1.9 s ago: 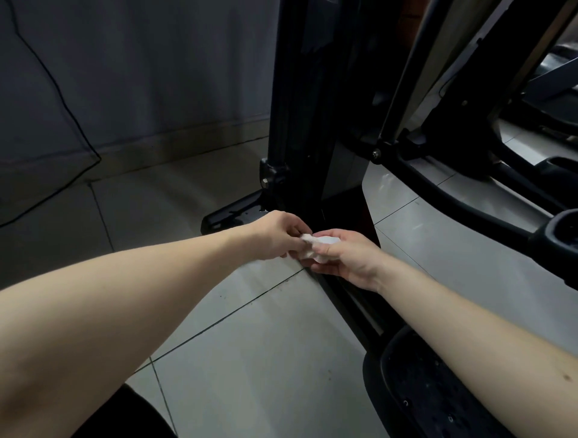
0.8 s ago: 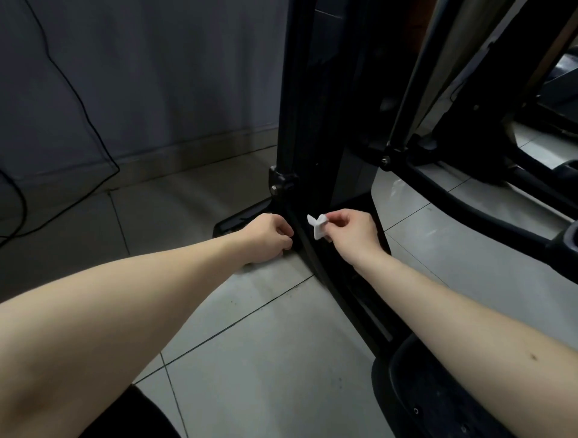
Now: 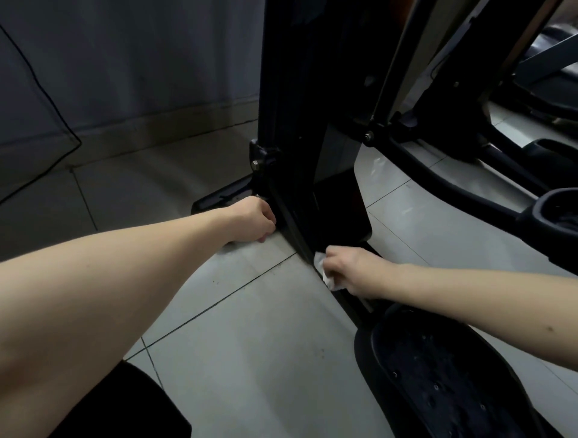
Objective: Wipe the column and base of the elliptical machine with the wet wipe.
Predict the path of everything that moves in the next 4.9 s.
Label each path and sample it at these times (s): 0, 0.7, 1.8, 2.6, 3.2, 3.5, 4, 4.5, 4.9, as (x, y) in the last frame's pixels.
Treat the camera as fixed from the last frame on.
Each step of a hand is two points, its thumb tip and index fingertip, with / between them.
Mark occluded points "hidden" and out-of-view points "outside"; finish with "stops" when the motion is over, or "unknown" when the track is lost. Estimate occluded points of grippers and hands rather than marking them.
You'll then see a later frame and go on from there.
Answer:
white wet wipe: (324, 270) (290, 163) outside outside (261, 87) (259, 98) (215, 197) (194, 171) (190, 137)
left hand: (270, 225)/(275, 224) (263, 164)/(269, 162) (237, 22)/(240, 15) (243, 13)/(247, 7) (245, 45)/(249, 40) (259, 70)/(259, 71) (217, 181)/(210, 184) (198, 156)/(189, 159) (183, 136)/(188, 129)
right hand: (335, 279)/(337, 278) (301, 160)/(299, 163) outside outside (262, 73)/(274, 89) (267, 88)/(252, 102) (228, 193)/(223, 201) (211, 169)/(212, 163) (183, 127)/(189, 133)

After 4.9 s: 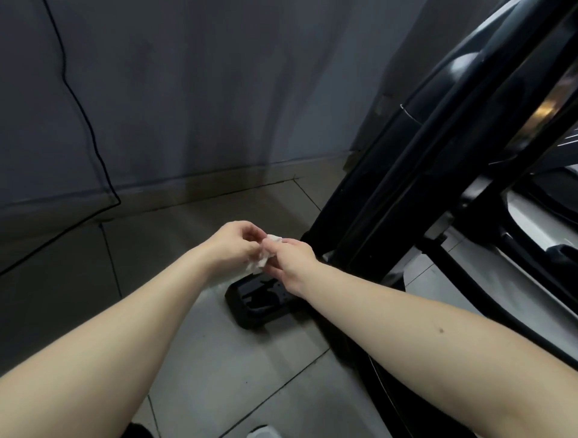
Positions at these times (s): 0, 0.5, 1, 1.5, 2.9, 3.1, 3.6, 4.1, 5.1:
white wet wipe: (266, 251) (319, 272) (372, 261) (368, 258) (422, 142) (474, 65) (511, 32) (505, 23) (449, 151)
black elliptical swing arm: (424, 144) (424, 144) (441, 118) (428, 130) (414, 62) (409, 59) (407, 56) (406, 58) (412, 58)
left hand: (259, 250)/(265, 243) (335, 241)/(332, 239) (377, 237)/(371, 226) (367, 249)/(351, 237) (340, 168)/(324, 161) (334, 162)/(320, 156) (331, 158)/(317, 151) (331, 160)/(318, 154) (335, 164)/(322, 157)
right hand: (261, 242)/(262, 244) (330, 263)/(324, 264) (382, 255)/(378, 250) (372, 248)/(373, 245) (417, 177)/(418, 142) (480, 99)/(497, 49) (486, 80)/(520, 15) (462, 86)/(492, 27) (440, 202)/(459, 146)

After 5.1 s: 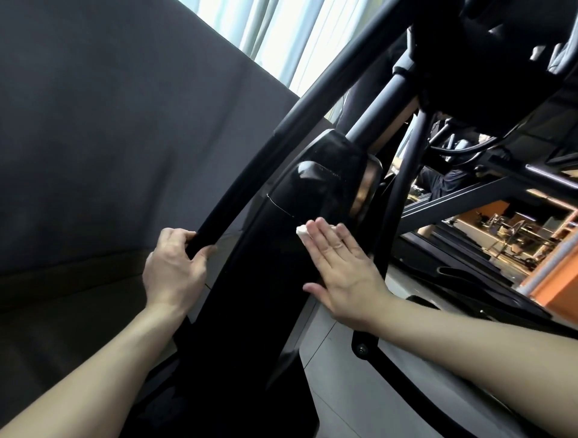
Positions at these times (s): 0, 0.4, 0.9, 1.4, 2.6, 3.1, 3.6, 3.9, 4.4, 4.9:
white wet wipe: (305, 231) (313, 171) (260, 201) (270, 239) (242, 268) (217, 285) (209, 290) (220, 262) (223, 256) (225, 310)
black elliptical swing arm: (266, 161) (265, 162) (262, 162) (260, 166) (247, 188) (241, 195) (236, 198) (237, 200) (235, 198) (236, 204)
left hand: (211, 246)/(197, 241) (212, 246)/(199, 240) (212, 246)/(198, 242) (214, 247)/(199, 243) (213, 246)/(196, 245) (200, 266)/(181, 259) (198, 271)/(183, 263) (198, 271)/(182, 264) (198, 271)/(182, 264) (197, 275)/(184, 266)
right hand: (307, 276)/(311, 227) (289, 215)/(301, 172) (255, 247)/(259, 201) (277, 286)/(278, 237) (248, 303)/(241, 260) (230, 312)/(220, 277) (213, 319)/(211, 293) (221, 279)/(223, 254) (226, 271)/(225, 245) (237, 341)/(224, 302)

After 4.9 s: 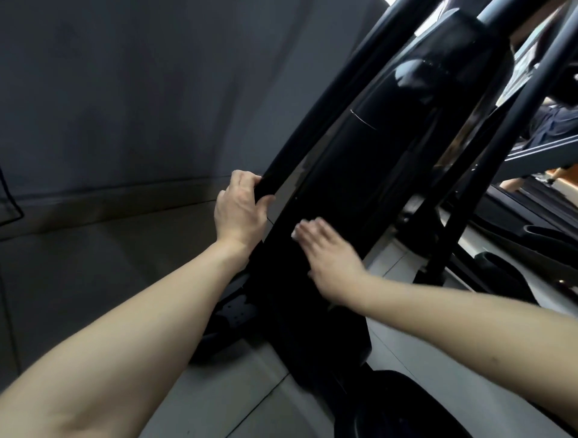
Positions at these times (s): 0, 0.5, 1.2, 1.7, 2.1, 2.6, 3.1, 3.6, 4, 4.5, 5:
white wet wipe: (295, 234) (306, 302) (297, 291) (276, 301) (208, 317) (187, 303) (181, 261) (191, 249) (189, 229) (214, 216) (272, 246)
black elliptical swing arm: (330, 104) (322, 121) (321, 137) (328, 137) (323, 163) stops
left hand: (271, 196)/(259, 185) (271, 196)/(259, 187) (277, 199)/(263, 190) (266, 208)/(262, 197) (206, 262)/(215, 256) (189, 288)/(190, 289) (173, 259)/(176, 260) (188, 237)/(187, 238) (186, 225)/(181, 223) (207, 212)/(209, 210) (252, 227)/(254, 228)
right hand: (306, 264)/(295, 225) (332, 328)/(310, 296) (308, 305)/(317, 302) (283, 300)/(275, 294) (217, 307)/(217, 310) (195, 293)/(193, 296) (194, 274)/(192, 270) (203, 264)/(202, 260) (190, 235)/(194, 235) (218, 223)/(223, 228) (273, 252)/(276, 255)

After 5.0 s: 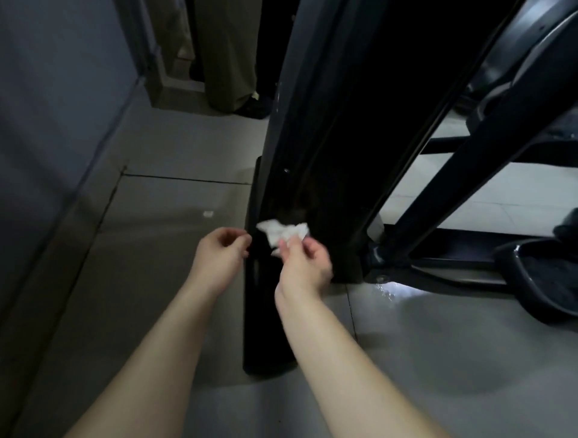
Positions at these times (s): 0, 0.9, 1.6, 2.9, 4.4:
white wet wipe: (283, 232) (306, 253) (338, 282) (337, 278) (289, 302)
left hand: (246, 237)/(249, 235) (270, 261)/(270, 260) (264, 278)/(262, 277) (273, 318)/(260, 300) (240, 312)/(235, 302)
right hand: (293, 237)/(298, 237) (312, 257)/(318, 255) (354, 280)/(358, 281) (341, 281)/(341, 279) (266, 343)/(280, 305)

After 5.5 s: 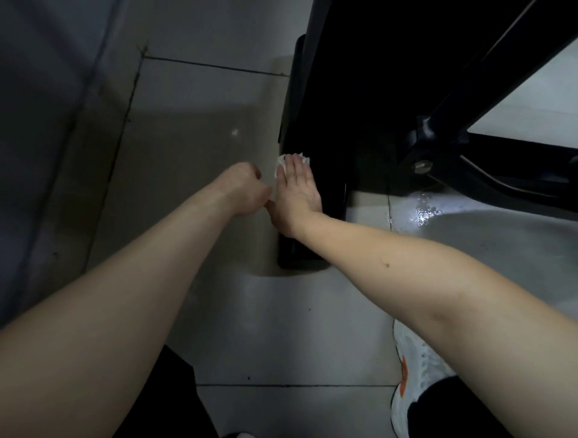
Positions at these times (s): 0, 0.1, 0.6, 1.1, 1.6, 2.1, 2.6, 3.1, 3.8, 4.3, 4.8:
white wet wipe: (289, 163) (295, 176) (296, 185) (343, 185) (308, 272) (294, 253) (284, 181) (286, 215) (315, 110) hidden hidden
left hand: (266, 184)/(256, 172) (267, 184)/(255, 171) (280, 187)/(267, 175) (293, 190)/(284, 182) (293, 187)/(288, 185) (274, 179)/(262, 168) (262, 173)/(257, 172) (272, 175)/(273, 176) (313, 52)/(304, 60) unknown
right hand: (264, 197)/(284, 163) (268, 214)/(284, 179) (279, 221)/(286, 193) (311, 206)/(339, 189) (309, 275)/(321, 264) (306, 255)/(306, 245) (298, 176)/(296, 173) (278, 220)/(278, 219) (337, 113)/(308, 93) unknown

